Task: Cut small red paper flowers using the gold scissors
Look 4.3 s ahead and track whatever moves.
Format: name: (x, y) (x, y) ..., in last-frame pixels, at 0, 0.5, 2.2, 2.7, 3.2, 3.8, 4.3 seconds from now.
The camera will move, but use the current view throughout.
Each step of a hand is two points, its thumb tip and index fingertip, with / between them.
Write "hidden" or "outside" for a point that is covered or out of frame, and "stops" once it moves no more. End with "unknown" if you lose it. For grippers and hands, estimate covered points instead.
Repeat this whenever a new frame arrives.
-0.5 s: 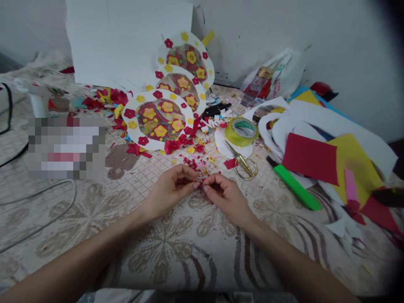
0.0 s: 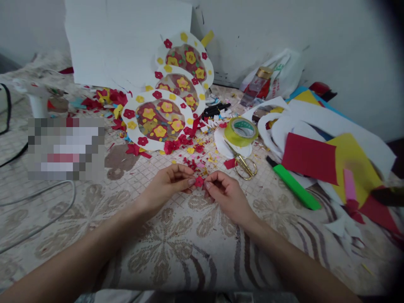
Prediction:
small red paper flower: (199, 182) (172, 146) hidden hidden hidden hidden hidden
small red paper square: (230, 163) (230, 163) (228, 164) (228, 160) (216, 171) (200, 180) (205, 188)
left hand: (197, 182)/(193, 175) (172, 152)/(167, 148) unknown
right hand: (204, 184)/(205, 186) (209, 180)/(209, 184) (233, 167)/(229, 166) (234, 163)/(233, 162) (222, 174)/(219, 173) (213, 188)/(200, 174) (214, 181)/(213, 172)

